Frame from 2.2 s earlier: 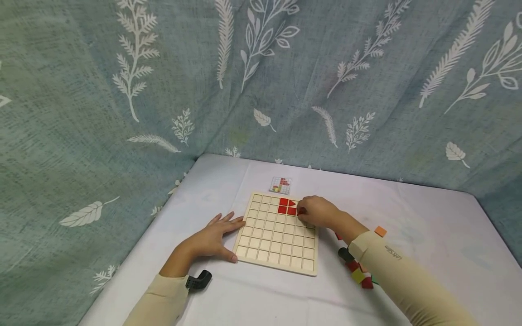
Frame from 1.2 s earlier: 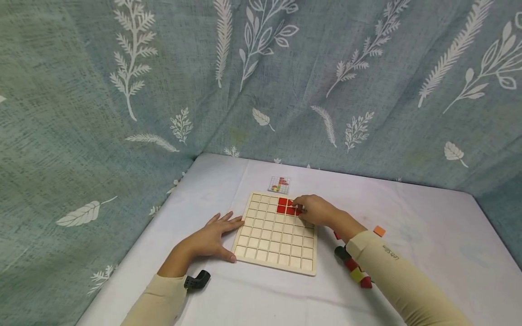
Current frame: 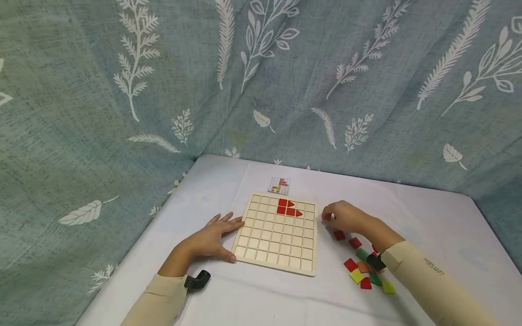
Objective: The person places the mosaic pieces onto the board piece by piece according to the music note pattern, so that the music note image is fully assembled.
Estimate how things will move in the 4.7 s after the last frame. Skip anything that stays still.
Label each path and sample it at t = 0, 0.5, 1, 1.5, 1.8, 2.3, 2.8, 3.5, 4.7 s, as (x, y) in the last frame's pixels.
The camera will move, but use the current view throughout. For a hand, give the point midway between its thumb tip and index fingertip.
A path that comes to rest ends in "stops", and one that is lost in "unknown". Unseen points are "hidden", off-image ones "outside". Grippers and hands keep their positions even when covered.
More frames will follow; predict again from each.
red square tile: (339, 235) (339, 235) (339, 235) (339, 235) (338, 236) (338, 233) (330, 227) (302, 218) (281, 218)
right hand: (313, 223) (327, 238) (328, 239) (327, 238) (326, 238) (327, 236) (319, 229) (292, 220) (272, 219)

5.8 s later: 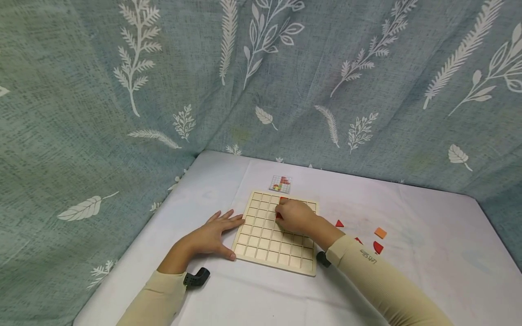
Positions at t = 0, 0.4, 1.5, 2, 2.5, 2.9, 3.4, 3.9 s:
red square tile: (359, 240) (359, 240) (359, 240) (359, 240) (359, 240) (355, 240) (340, 233) (322, 227)
right hand: (268, 218) (267, 218) (305, 216) (333, 227) (344, 241) (342, 241) (329, 233) (310, 227)

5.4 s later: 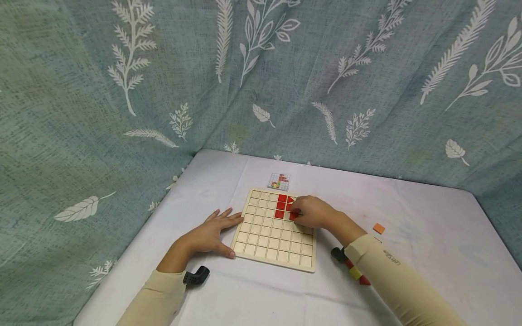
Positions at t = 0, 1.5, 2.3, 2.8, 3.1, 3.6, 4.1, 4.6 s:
right hand: (282, 217) (276, 217) (283, 215) (318, 213) (332, 216) (353, 225) (351, 246) (338, 259)

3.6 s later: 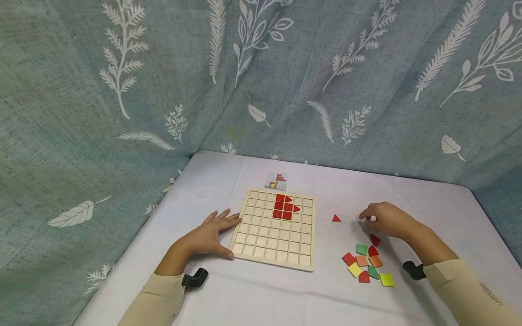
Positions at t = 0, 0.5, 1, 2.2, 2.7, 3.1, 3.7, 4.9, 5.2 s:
red square tile: (348, 259) (348, 259) (348, 259) (331, 233) (312, 219) (303, 217) (297, 217) stops
right hand: (351, 223) (349, 244) (336, 257) (319, 234) (300, 220) (291, 218) (284, 218) (286, 222) (289, 221)

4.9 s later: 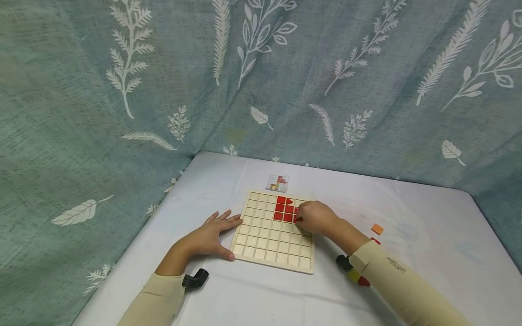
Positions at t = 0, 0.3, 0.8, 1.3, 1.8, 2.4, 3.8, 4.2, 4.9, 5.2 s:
red triangle tile: (337, 221) (337, 221) (337, 221) (337, 221) (337, 221) (326, 216) (309, 218) (307, 220) stops
right hand: (287, 223) (290, 223) (289, 223) (311, 219) (330, 222) (313, 219) (295, 222) (294, 223) (294, 220) (297, 217)

